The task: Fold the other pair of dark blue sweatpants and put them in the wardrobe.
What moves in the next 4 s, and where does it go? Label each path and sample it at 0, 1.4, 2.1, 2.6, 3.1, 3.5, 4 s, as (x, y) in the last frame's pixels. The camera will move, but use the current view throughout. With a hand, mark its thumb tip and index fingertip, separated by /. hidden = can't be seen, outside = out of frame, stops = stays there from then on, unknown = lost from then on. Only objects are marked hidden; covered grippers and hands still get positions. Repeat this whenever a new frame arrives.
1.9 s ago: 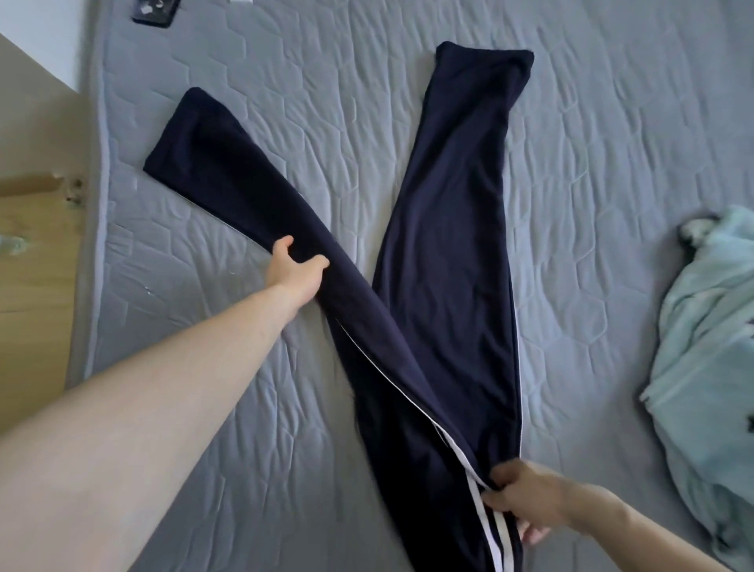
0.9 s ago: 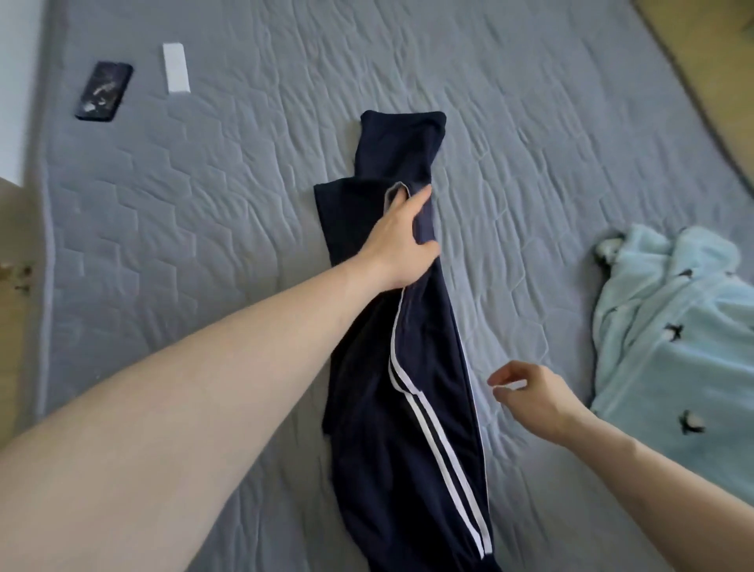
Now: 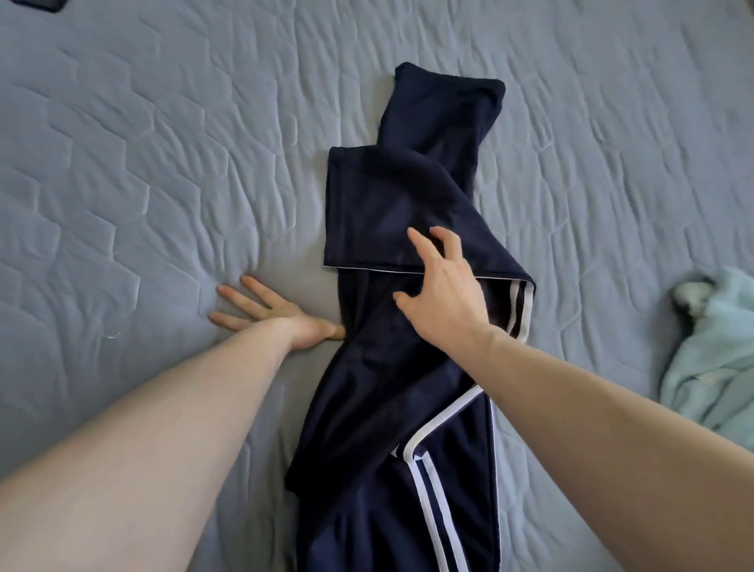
dark blue sweatpants with white stripes: (401, 360) (410, 315) (410, 359) (407, 383) (399, 408) (420, 356) (410, 310)
left hand: (357, 327)/(243, 283) (368, 309)/(237, 275) (316, 427)/(271, 381) outside outside (336, 481)/(301, 432) (350, 447)/(288, 413)
right hand: (398, 293)/(416, 230) (488, 313)/(484, 331) (482, 447)/(469, 465) outside outside (531, 523)/(516, 529) (453, 456)/(510, 430)

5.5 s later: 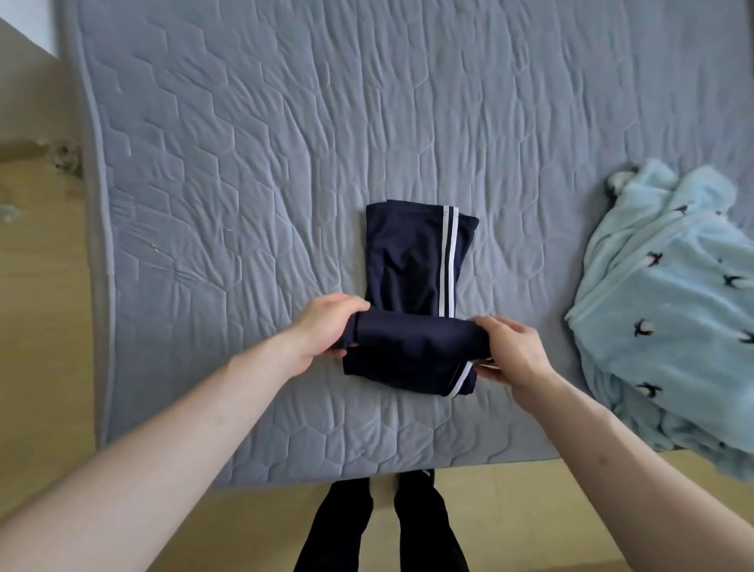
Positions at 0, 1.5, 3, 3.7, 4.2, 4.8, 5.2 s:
dark blue sweatpants with white stripes: (412, 313) (407, 348) hidden hidden hidden hidden hidden
left hand: (369, 304)/(371, 311) (371, 324)/(349, 332) unknown
right hand: (475, 320)/(467, 327) (463, 319)/(487, 313) unknown

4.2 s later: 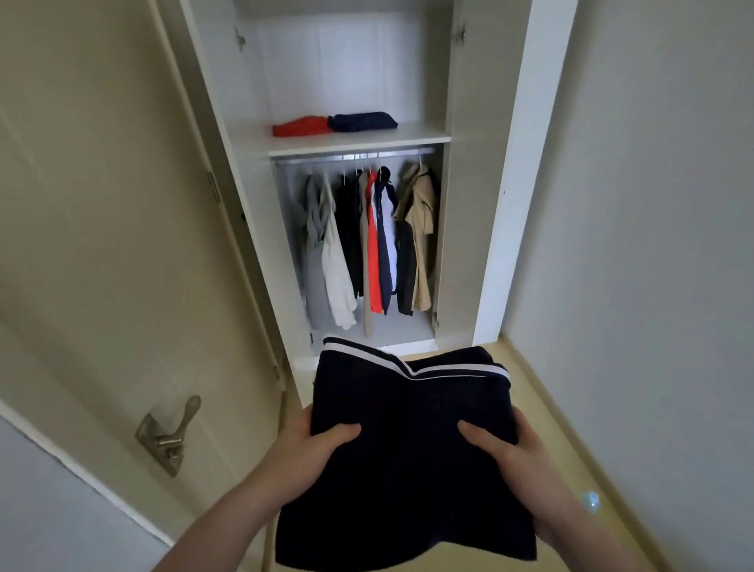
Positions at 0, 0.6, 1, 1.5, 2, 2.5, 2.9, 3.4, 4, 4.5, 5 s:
dark blue sweatpants with white stripes: (409, 454) (365, 239) (363, 180) (380, 135) (370, 113) (375, 111) (383, 121) (392, 119) (411, 117) (419, 113) (416, 112)
left hand: (357, 425)/(352, 401) (334, 231)/(330, 223) (339, 169)/(337, 166) (358, 124)/(355, 127) (353, 105)/(353, 106) (359, 97)/(359, 103) (366, 115)/(364, 117) (374, 116)/(375, 111) (363, 128)/(357, 116) (363, 128)/(353, 123) (363, 126)/(354, 122)
right hand: (463, 433)/(477, 403) (399, 221)/(417, 212) (392, 166)/(406, 162) (403, 123)/(412, 118) (390, 104)/(397, 101) (392, 102)/(402, 102) (398, 109)/(417, 99) (384, 122)/(396, 115) (408, 123)/(416, 115) (417, 117)/(421, 113) (412, 115)/(416, 112)

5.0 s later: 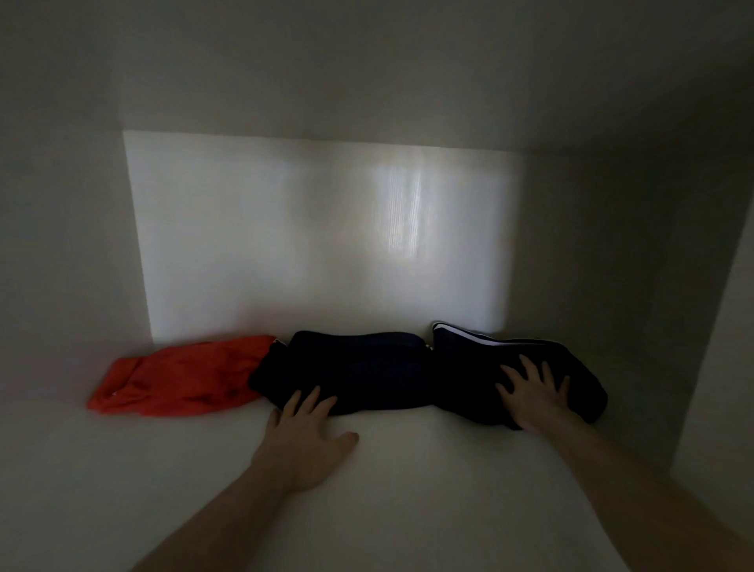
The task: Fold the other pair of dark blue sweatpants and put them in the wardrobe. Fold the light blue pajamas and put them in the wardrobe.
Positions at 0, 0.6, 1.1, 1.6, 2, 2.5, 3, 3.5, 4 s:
dark blue sweatpants with white stripes: (510, 375) (507, 386) (494, 381) (494, 381) (494, 381) hidden hidden hidden hidden
left hand: (353, 431)/(335, 390) (350, 428)/(335, 391) (347, 412)/(333, 379) (347, 437)/(340, 402) outside unknown
right hand: (498, 380)/(504, 363) (500, 413)/(524, 392) (481, 417)/(509, 395) (434, 547)/(479, 502) outside unknown

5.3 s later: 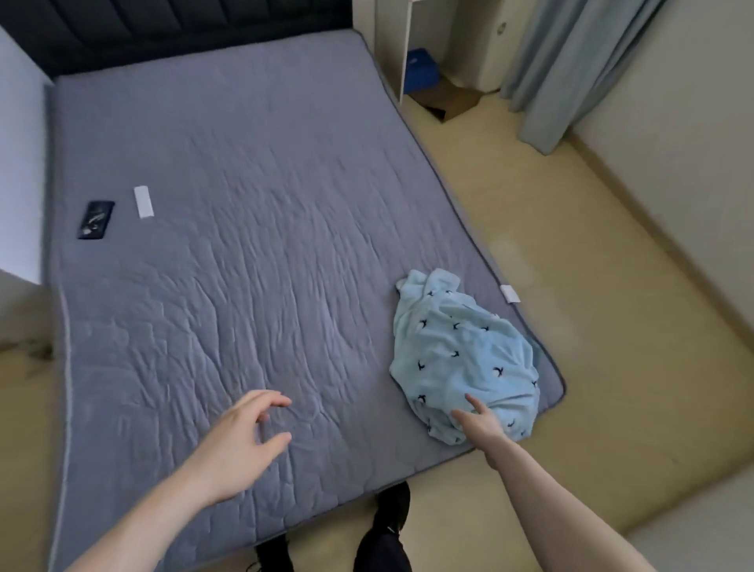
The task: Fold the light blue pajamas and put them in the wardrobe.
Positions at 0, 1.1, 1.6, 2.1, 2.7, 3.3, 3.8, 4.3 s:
light blue fleece pajama top: (465, 360) (278, 210) (117, 302) (59, 499) (136, 458) (18, 465) (112, 474) outside
left hand: (286, 435)/(291, 409) (248, 424)/(194, 297) outside outside outside outside outside unknown

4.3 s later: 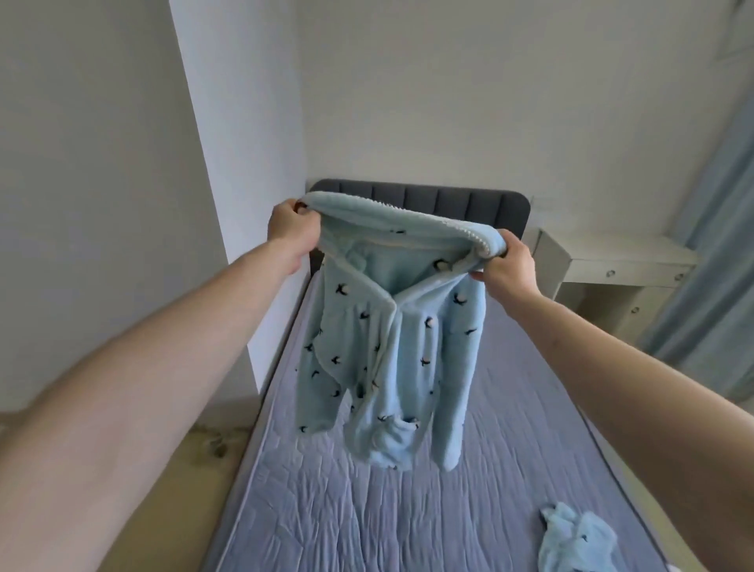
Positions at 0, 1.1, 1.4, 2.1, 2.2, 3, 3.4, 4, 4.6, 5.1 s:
light blue fleece pajama top: (391, 330) (390, 539) (388, 557) (387, 538) (389, 539) (416, 517) (420, 522) (422, 547) (418, 549) (420, 564)
left hand: (304, 212)/(314, 209) outside outside (333, 502)/(325, 502) (319, 500)/(315, 499) (413, 467)/(411, 456) (454, 531)/(453, 513) outside outside (384, 540)/(372, 531)
right hand: (487, 267)/(475, 243) outside outside (451, 508)/(450, 507) (473, 511)/(472, 511) (465, 537)/(481, 522) outside/(495, 560) (452, 568)/(460, 570) outside outside

